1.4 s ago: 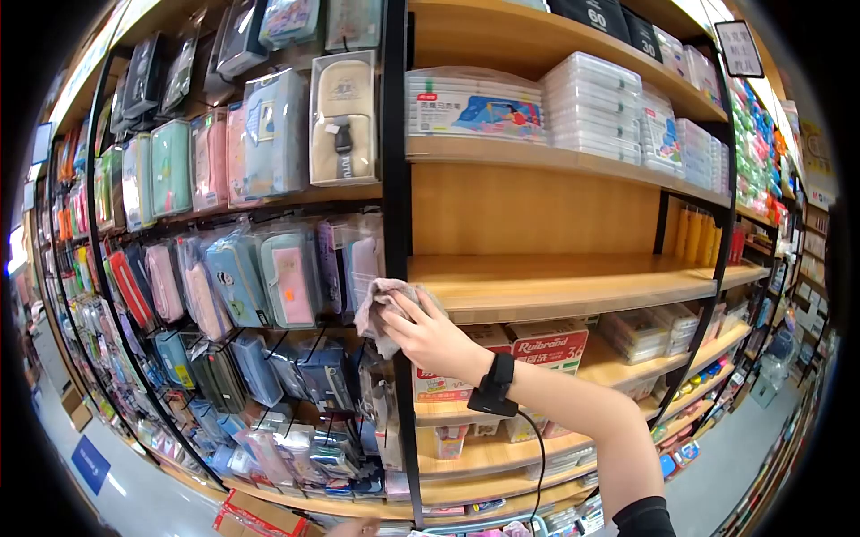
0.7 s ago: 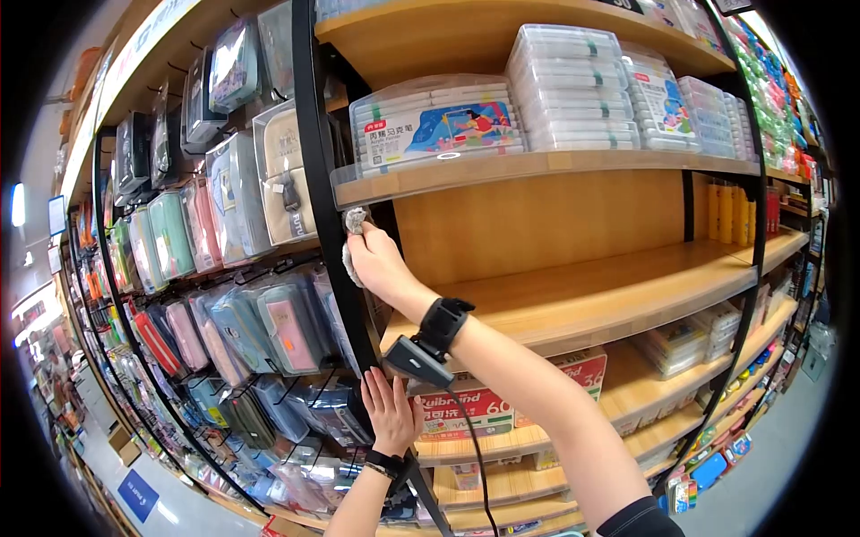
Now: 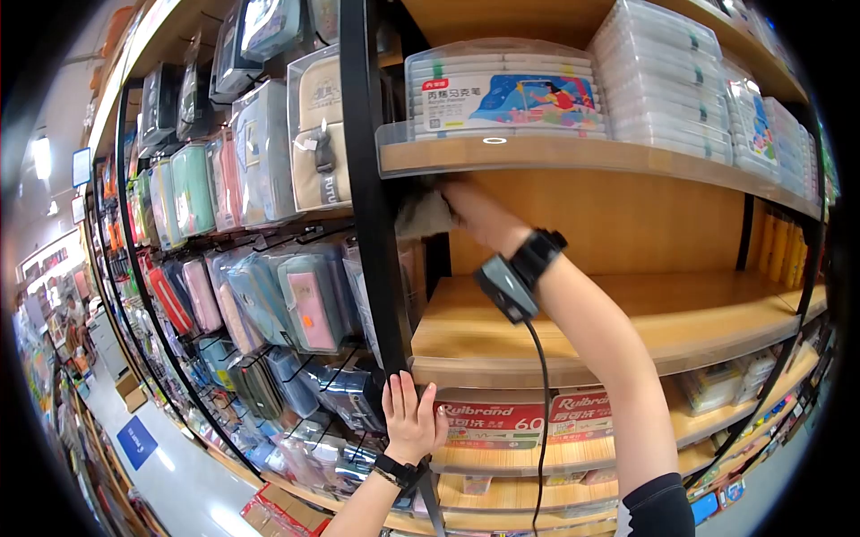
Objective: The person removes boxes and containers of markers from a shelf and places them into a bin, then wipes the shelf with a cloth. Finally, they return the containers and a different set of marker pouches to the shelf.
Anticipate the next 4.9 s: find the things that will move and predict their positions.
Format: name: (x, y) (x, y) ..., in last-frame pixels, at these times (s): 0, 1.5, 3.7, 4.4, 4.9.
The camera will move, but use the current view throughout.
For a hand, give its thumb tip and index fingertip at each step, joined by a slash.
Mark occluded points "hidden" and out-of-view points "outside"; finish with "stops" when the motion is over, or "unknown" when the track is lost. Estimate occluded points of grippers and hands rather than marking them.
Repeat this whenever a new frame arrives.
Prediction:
gray cleaning cloth: (423, 215) (448, 282) hidden (776, 386) (764, 386)
left hand: (437, 409)/(429, 383) (437, 412)/(434, 387) outside outside outside
right hand: (429, 180)/(414, 174) (456, 285)/(440, 275) unknown

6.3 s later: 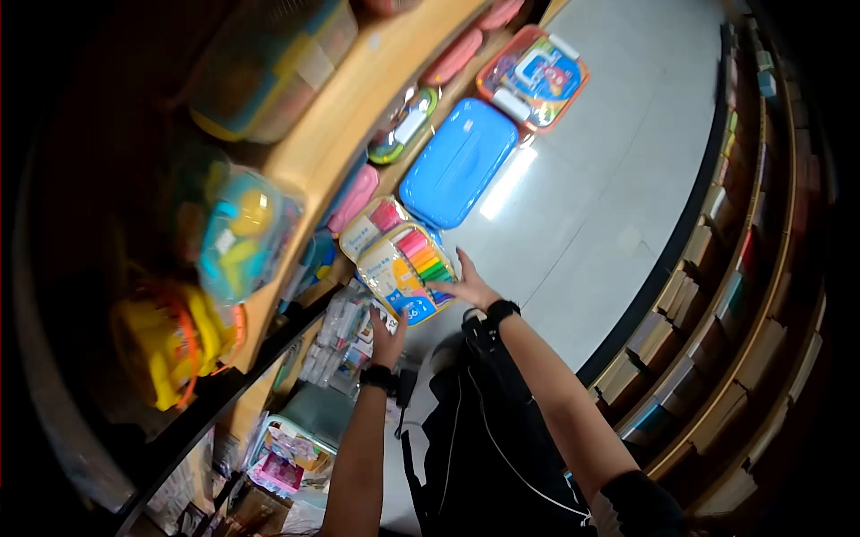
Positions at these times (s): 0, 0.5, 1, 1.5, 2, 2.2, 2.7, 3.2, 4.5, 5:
stack of yellow-trimmed marker pouches: (400, 266) (402, 268) (434, 360) hidden hidden hidden hidden hidden hidden hidden
left hand: (402, 314)/(380, 304) (388, 289)/(394, 282) (425, 399)/(410, 381) unknown
right hand: (430, 285)/(458, 249) (422, 278)/(433, 240) (467, 380)/(476, 335) unknown

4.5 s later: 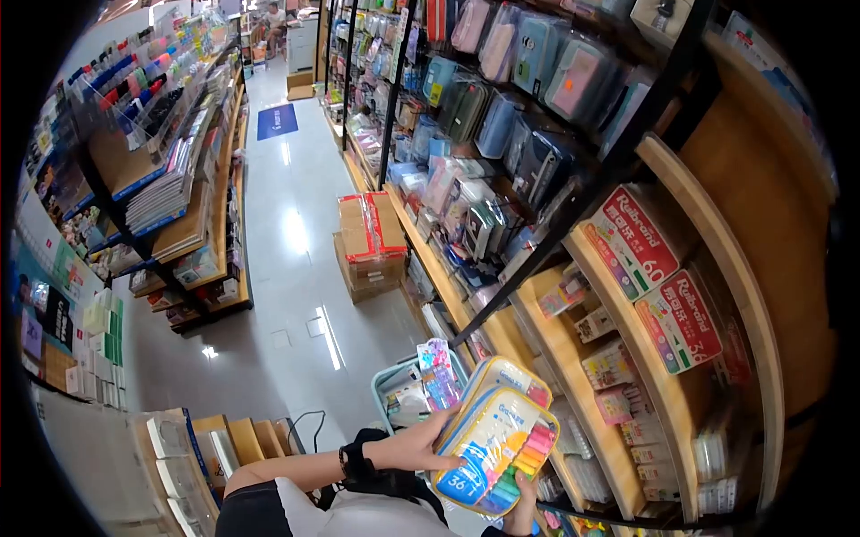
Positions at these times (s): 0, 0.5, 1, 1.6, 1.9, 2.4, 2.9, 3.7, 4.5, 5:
stack of yellow-trimmed marker pouches: (496, 440) (521, 454) (590, 369) (763, 160) (748, 155) (731, 158) (728, 156) (722, 150) (721, 140) (717, 146)
left hand: (462, 464)/(460, 409) (486, 483)/(486, 417) (531, 374)/(563, 291) (739, 114)/(739, 151) (733, 113)/(732, 136) (705, 133)/(712, 114) (695, 169)/(697, 121) (685, 147)/(691, 122) (711, 228)/(728, 205) (704, 221)/(718, 210)
right hand: (518, 474)/(517, 461) (545, 483)/(534, 464) (588, 424)/(612, 389) (792, 185)/(773, 189) (771, 164)/(756, 171) (742, 178)/(741, 167) (736, 176)/(737, 162) (729, 160)/(731, 150) (728, 156)/(730, 169) (781, 206)/(788, 196)

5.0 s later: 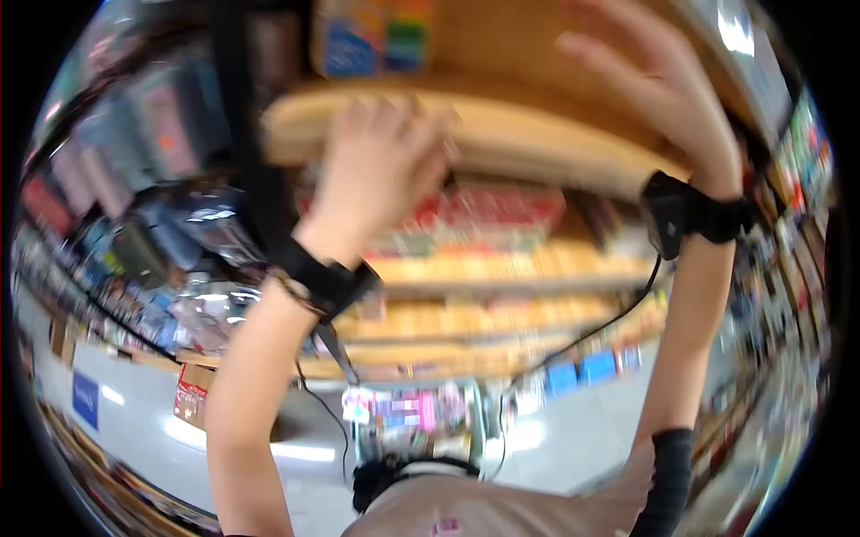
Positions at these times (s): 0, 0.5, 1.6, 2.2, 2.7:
left hand: (436, 155)/(444, 122) (462, 140)/(448, 106) (548, 429)/(547, 416) (550, 447)/(548, 441) (571, 452)/(566, 451)
right hand: (588, 54)/(573, 16) (514, 486)/(519, 477) (578, 461)/(574, 459) (602, 431)/(597, 432) (575, 422)/(574, 417)

